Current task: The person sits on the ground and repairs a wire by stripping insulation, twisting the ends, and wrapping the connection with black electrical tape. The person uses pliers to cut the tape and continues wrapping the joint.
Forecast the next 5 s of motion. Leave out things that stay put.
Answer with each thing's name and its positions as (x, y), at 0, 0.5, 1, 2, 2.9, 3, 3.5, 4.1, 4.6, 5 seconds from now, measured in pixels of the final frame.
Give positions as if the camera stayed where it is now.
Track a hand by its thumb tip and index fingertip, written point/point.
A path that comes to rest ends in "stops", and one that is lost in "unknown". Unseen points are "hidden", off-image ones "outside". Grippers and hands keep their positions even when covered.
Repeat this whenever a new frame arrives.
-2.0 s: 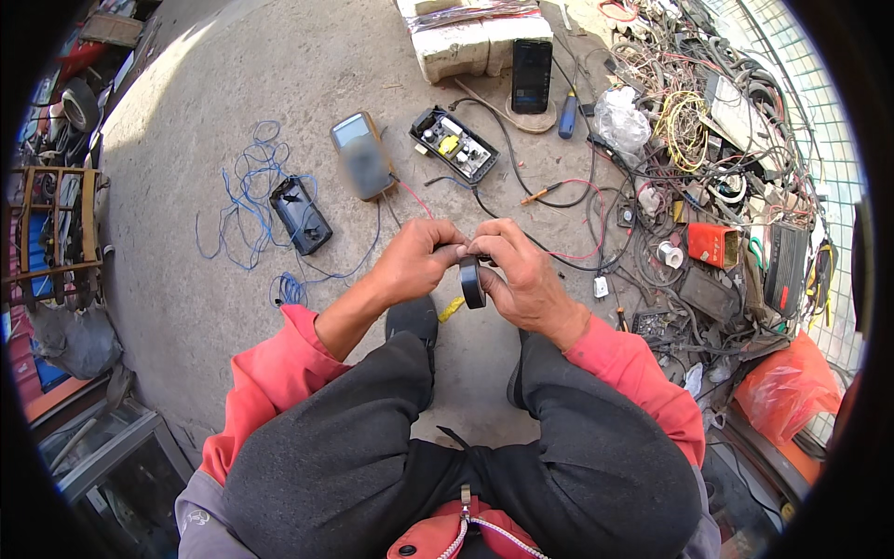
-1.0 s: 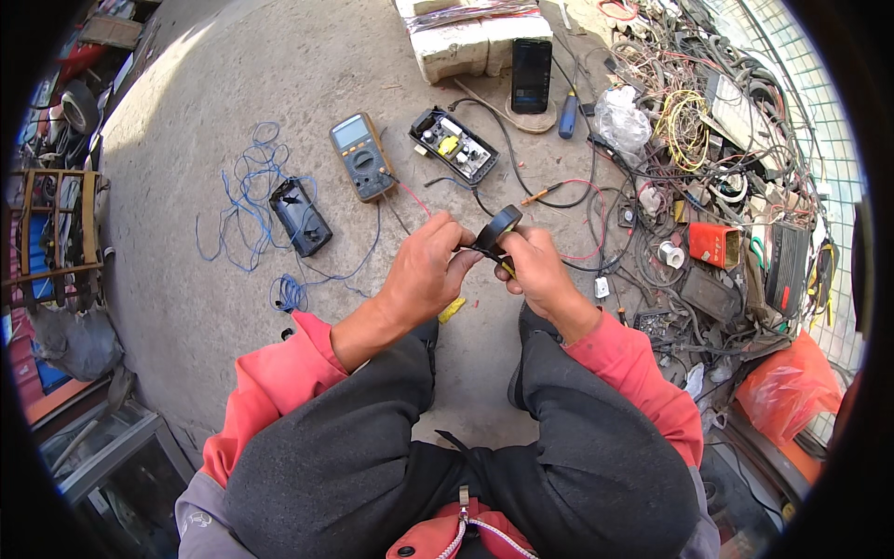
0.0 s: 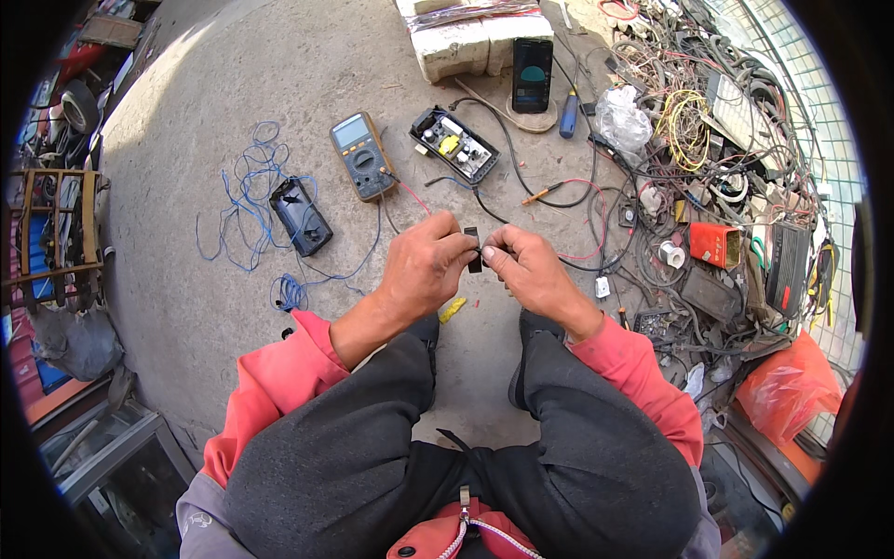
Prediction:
black electrical tape roll: (472, 249) (483, 274) (481, 289) (504, 236) (480, 246) (475, 247) (475, 282) (482, 297) (500, 261) (506, 243)
left hand: (470, 255)/(472, 245) (474, 261)/(477, 251) (471, 261)/(464, 261) (471, 256)/(466, 255) (469, 262)/(467, 249) (466, 258)/(462, 249) (463, 263)/(462, 254) (467, 266)/(465, 264) stops
right hand: (488, 252)/(490, 256) (493, 259)/(497, 256) (493, 272)/(476, 254) (505, 227)/(497, 237) (493, 246)/(492, 264) (486, 252)/(492, 265) (492, 277)/(492, 265) (494, 281)/(481, 265) (497, 255)/(495, 251) (506, 243)/(500, 243)

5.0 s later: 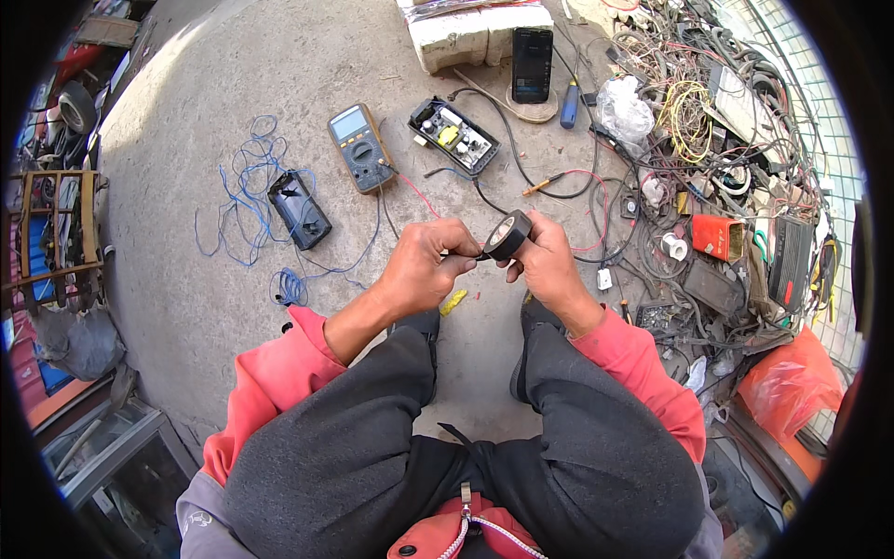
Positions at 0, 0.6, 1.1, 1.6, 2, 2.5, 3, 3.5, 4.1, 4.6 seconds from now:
black electrical tape roll: (507, 235) (503, 230) (497, 240) (484, 242) (478, 271) (477, 282) (475, 282) (469, 252) (469, 247) (461, 235)
left hand: (471, 262)/(472, 255) (476, 261)/(474, 250) (474, 263)/(472, 254) (473, 253)/(466, 246) (470, 259)/(465, 251) (469, 271)/(494, 257) (465, 267)/(485, 253) (454, 251)/(461, 235) (454, 244)/(457, 232) (460, 238)/(464, 242)
right hand: (507, 235)/(501, 235) (506, 231)/(500, 239) (498, 241)/(490, 249) (493, 254)/(492, 232) (492, 260)/(488, 249) (497, 255)/(498, 255) (494, 260)/(487, 255) (497, 262)/(491, 253) (489, 270)/(493, 262) (488, 268)/(503, 262)

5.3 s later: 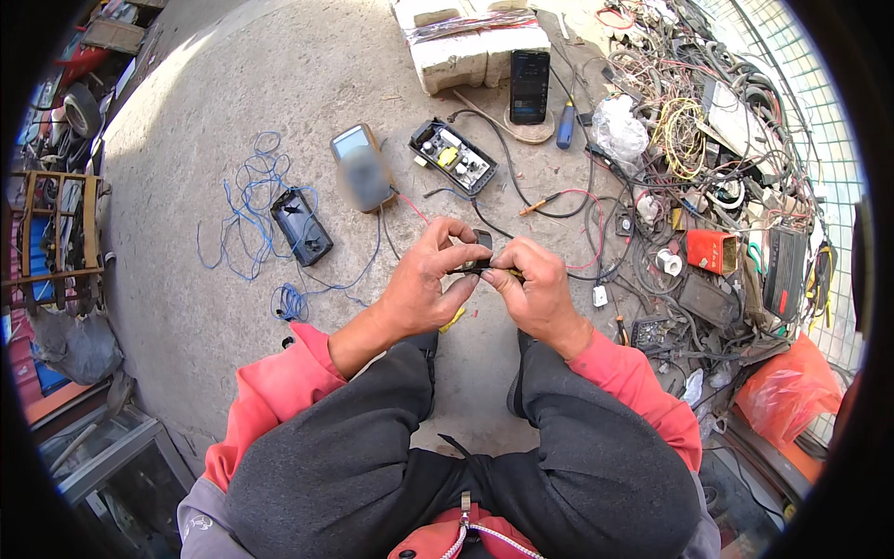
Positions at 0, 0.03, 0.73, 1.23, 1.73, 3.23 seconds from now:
black electrical tape roll: (479, 247) (482, 252) (475, 294) (479, 292) (479, 295) (462, 257)
left hand: (473, 279)/(486, 253) (474, 283)/(487, 256) (473, 273)/(478, 263) (464, 278)/(476, 261) (467, 293)/(485, 267) (463, 254)/(464, 254)
right hand: (489, 276)/(504, 270) (489, 276)/(504, 270) (487, 274)/(502, 270) (492, 269)/(497, 266) (493, 264)/(494, 271) (485, 278)/(487, 267)

